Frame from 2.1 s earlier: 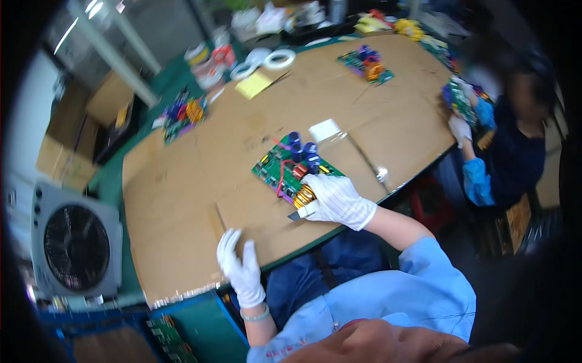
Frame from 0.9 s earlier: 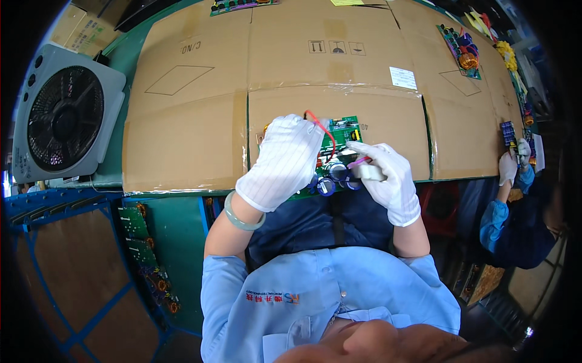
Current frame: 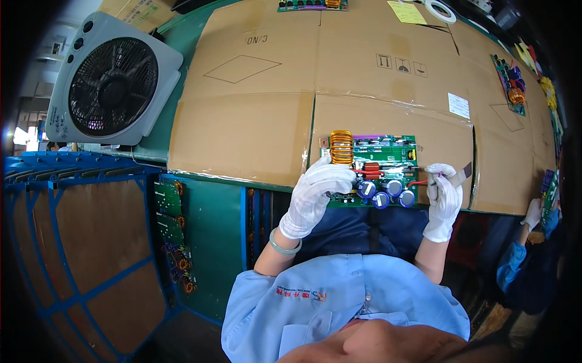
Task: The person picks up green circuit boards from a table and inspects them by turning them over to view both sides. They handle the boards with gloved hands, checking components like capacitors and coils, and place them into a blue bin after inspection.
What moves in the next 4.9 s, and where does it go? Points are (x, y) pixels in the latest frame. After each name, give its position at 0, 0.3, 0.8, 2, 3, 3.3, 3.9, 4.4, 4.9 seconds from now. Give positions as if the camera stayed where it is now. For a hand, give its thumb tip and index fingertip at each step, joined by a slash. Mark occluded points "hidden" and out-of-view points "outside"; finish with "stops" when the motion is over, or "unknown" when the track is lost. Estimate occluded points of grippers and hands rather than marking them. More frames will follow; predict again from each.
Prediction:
green circuit board with capacitors and coil: (369, 171) (371, 169) (374, 170) (375, 183) (375, 181) (376, 181) (375, 182) (371, 183) (370, 178)
small blade with taped handle: (460, 176) (460, 179) (460, 181) (366, 122) (397, 127) (414, 134) (414, 123) (395, 145) (388, 135)
left hand: (339, 186)/(346, 187) (342, 187)/(344, 186) (343, 172)/(348, 149) (365, 166)/(351, 132) (363, 165)/(348, 131) (363, 163)/(348, 132) (354, 161)/(341, 133) (347, 162)/(336, 134) (342, 151)/(339, 129)
right hand: (438, 176)/(431, 167) (439, 177)/(431, 170) (440, 178)/(429, 168) (367, 142)/(381, 137) (389, 137)/(402, 140) (403, 148)/(424, 142) (406, 134)/(410, 132) (397, 169)/(398, 156) (389, 157)/(400, 146)

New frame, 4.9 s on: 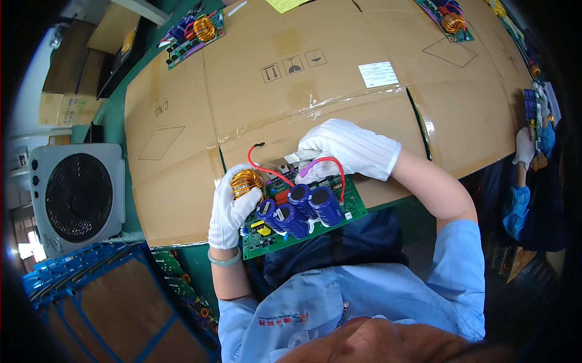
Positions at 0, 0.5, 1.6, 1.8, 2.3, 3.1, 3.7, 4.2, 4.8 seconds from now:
green circuit board with capacitors and coil: (296, 207) (290, 195) (299, 202) (305, 204) (275, 167) (320, 196) (327, 204) (323, 198) (322, 195)
small blade with taped handle: (296, 156) (316, 132) (377, 129) (389, 143) (395, 138) hidden hidden hidden hidden
left hand: (259, 192)/(253, 169) (251, 180)/(250, 165) (266, 193)/(253, 164) (285, 211)/(265, 177) (268, 191)/(237, 178) (242, 234)/(227, 213) (315, 203)/(297, 158) (272, 173)/(290, 154) (287, 189)/(289, 159)
right hand: (303, 181)/(318, 158) (323, 166)/(341, 156) (370, 142)/(372, 123) (376, 145)/(377, 130) (381, 137)/(382, 125) (362, 212)/(351, 161) (368, 216)/(355, 155) (369, 208)/(356, 145) (370, 208)/(358, 141)

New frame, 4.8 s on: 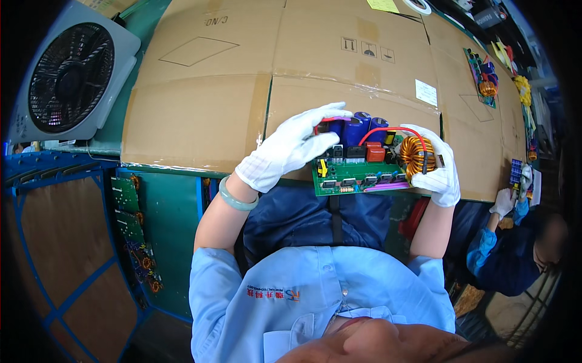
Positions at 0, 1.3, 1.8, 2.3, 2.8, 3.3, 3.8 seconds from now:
green circuit board with capacitors and coil: (366, 160) (366, 152) (371, 153) (373, 155) (382, 156) (362, 156) (366, 153)
left hand: (336, 142)/(346, 117) (327, 127)/(342, 103) (371, 166)/(370, 107) (385, 170)/(390, 121) (394, 167)/(407, 127) (307, 121)/(307, 100) (266, 123)/(268, 114)
right hand: (409, 183)/(408, 130) (406, 163)/(404, 120) (399, 164)/(402, 122) (396, 166)/(401, 127) (393, 173)/(397, 127) (401, 169)/(401, 125) (409, 165)/(407, 123)

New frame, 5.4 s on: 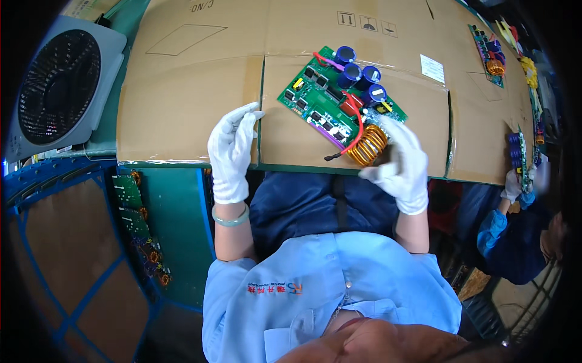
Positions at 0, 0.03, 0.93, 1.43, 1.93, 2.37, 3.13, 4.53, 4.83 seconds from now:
green circuit board with capacitors and coil: (342, 103) (342, 105) (340, 97) (313, 99) (313, 98) (307, 98) (237, 76) (242, 79) (245, 78)
small blade with taped handle: hidden hidden (420, 138) (420, 139) (416, 138) (414, 136) (419, 136) (310, 110) (291, 122)
left hand: (249, 117)/(252, 106) (250, 117)/(252, 106) (355, 153)/(369, 128) (240, 143)/(222, 132) (304, 129)/(292, 99) (298, 117)/(284, 104) (208, 115)/(230, 86) (256, 124)/(248, 99) (239, 125)/(246, 99)
right hand: (370, 154)/(384, 122) (381, 152)/(394, 122) (407, 126)/(410, 116) (404, 127)/(409, 118) (402, 127)/(408, 117) (401, 127)/(406, 116) (406, 125)/(409, 116) (312, 124)/(316, 102) (301, 138)/(301, 116)

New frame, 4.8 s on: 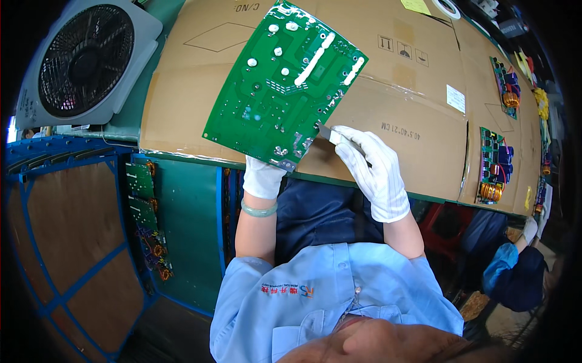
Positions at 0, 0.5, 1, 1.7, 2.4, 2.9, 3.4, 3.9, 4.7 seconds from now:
small blade with taped handle: (331, 135) (331, 136) (372, 126) (332, 137) (332, 137) (361, 128) (341, 140) (344, 134) (332, 139)
left hand: (278, 131)/(286, 106) (264, 124)/(284, 102) (259, 124)/(276, 98) (266, 127)/(284, 102) (279, 132)/(287, 107) (255, 122)/(279, 99) (287, 132)/(287, 106) (265, 127)/(281, 104) (250, 120)/(275, 103)
right hand: (338, 152)/(341, 131) (339, 152)/(342, 131) (378, 132)/(360, 123) (338, 150)/(341, 130) (340, 150)/(340, 131) (355, 141)/(358, 110) (337, 147)/(334, 125) (336, 148)/(349, 122) (334, 151)/(338, 135)

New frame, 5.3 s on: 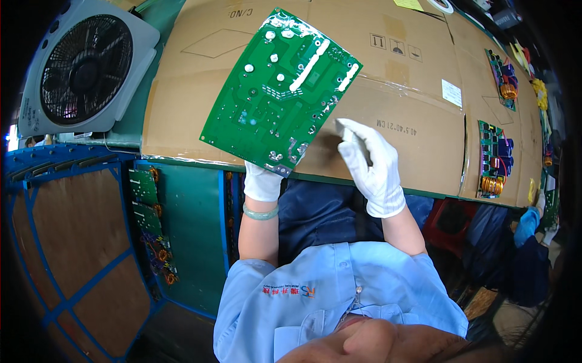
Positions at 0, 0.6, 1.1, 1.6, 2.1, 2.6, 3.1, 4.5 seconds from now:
small blade with taped handle: (346, 133) (344, 155) (381, 146) (335, 159) (368, 150) (363, 151) (370, 149) (305, 169)
left hand: (250, 123)/(270, 103) (249, 127)/(273, 105) (278, 135)/(277, 114) (290, 140)/(283, 120) (277, 143)/(282, 125) (273, 144)/(277, 121) (263, 129)/(278, 101) (265, 128)/(276, 109)
right hand: (339, 144)/(345, 124) (336, 158)/(330, 119) (369, 139)/(377, 117) (337, 150)/(322, 123) (362, 145)/(365, 133) (359, 152)/(359, 133) (364, 148)/(362, 130) (304, 183)/(314, 166)

